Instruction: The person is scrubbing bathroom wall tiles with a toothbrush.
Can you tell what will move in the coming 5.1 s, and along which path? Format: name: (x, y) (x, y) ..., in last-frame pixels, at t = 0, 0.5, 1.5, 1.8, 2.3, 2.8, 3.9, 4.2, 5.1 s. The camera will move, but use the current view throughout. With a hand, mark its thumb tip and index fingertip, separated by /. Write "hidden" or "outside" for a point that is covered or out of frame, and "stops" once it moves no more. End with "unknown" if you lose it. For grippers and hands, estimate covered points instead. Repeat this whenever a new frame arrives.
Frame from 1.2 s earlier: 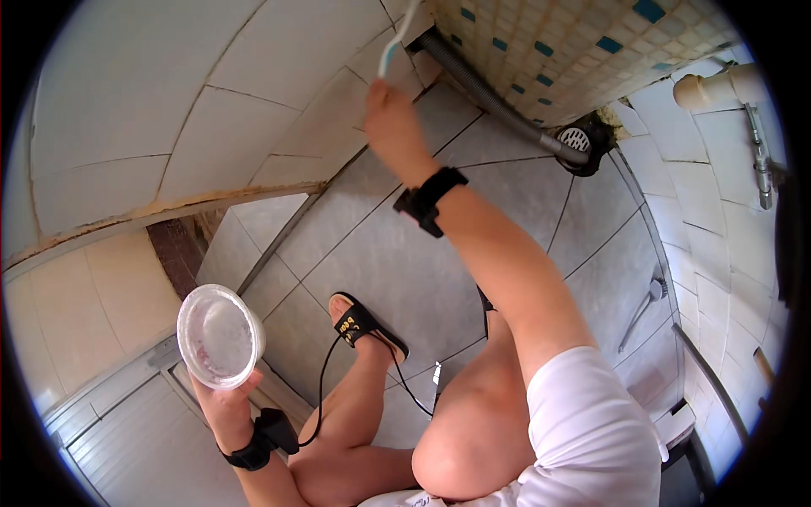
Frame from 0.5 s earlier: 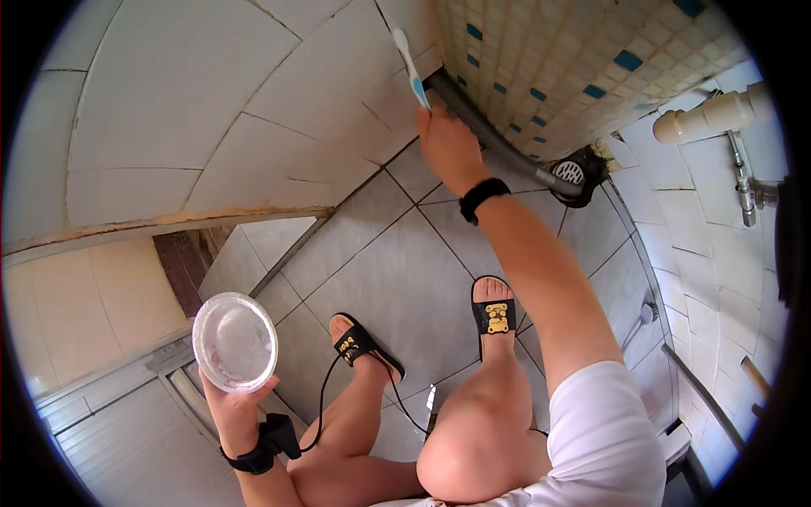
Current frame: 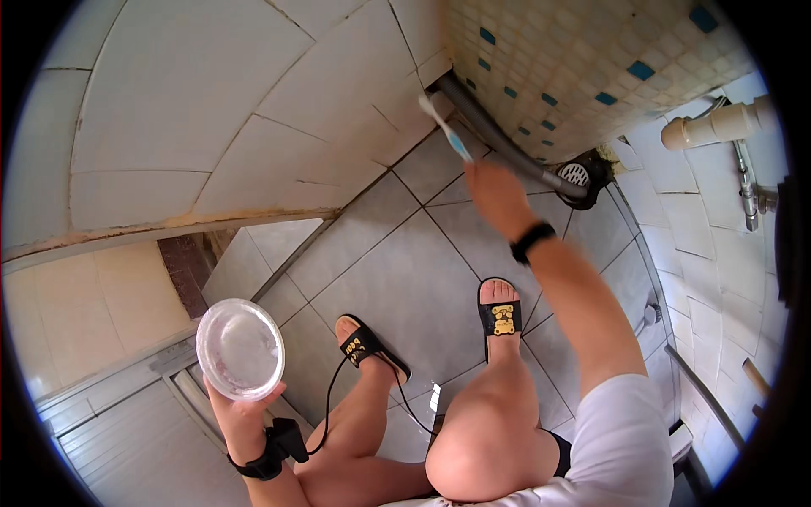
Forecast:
white and blue toothbrush: (447, 131) (409, 52) (388, 17) (422, 18) hidden hidden hidden outside outside
clear plastic cup with white paste: (241, 350) (249, 347) (244, 356) (197, 398) (251, 391) (259, 388) (343, 424) (312, 411) (310, 397)
left hand: (284, 382)/(227, 337) (293, 383)/(243, 331) (290, 388)/(240, 335) (263, 441)/(187, 361) (315, 434)/(206, 340) (320, 421)/(198, 350) (384, 438)/(269, 392) (368, 433)/(239, 372) (358, 421)/(242, 359)
right hand: (467, 167)/(475, 168) (424, 98)/(431, 101) (406, 68)/(417, 71) (453, 82)/(461, 86) unknown

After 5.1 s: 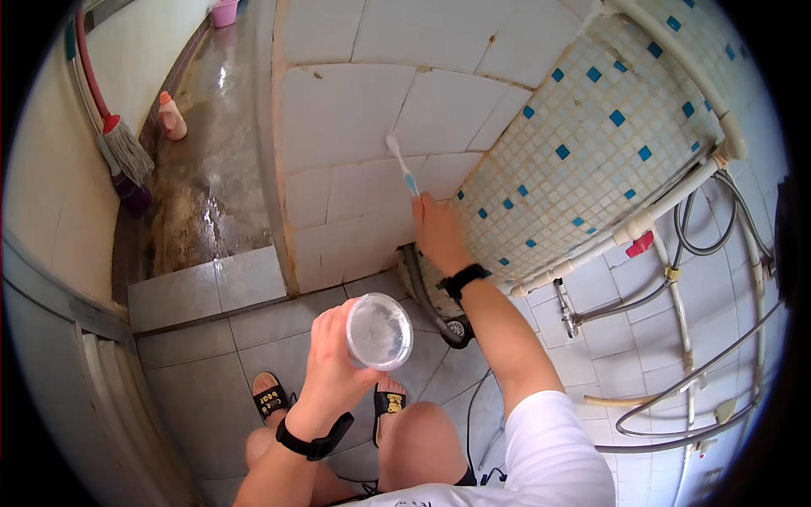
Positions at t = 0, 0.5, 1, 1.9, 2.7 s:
white and blue toothbrush: (404, 169) (453, 131) (320, 144) (418, 186) (519, 253)
clear plastic cup with white paste: (379, 332) (373, 333) (368, 333) (369, 332) (395, 341)
left hand: (384, 361)/(360, 302) (379, 362)/(353, 300) (379, 363)/(349, 302) (376, 360)/(349, 301) (397, 368)/(380, 309)
right hand: (419, 189)/(424, 196) (427, 164)/(424, 175) (359, 169)/(373, 177) (406, 213)/(403, 223) (540, 276)/(545, 280)

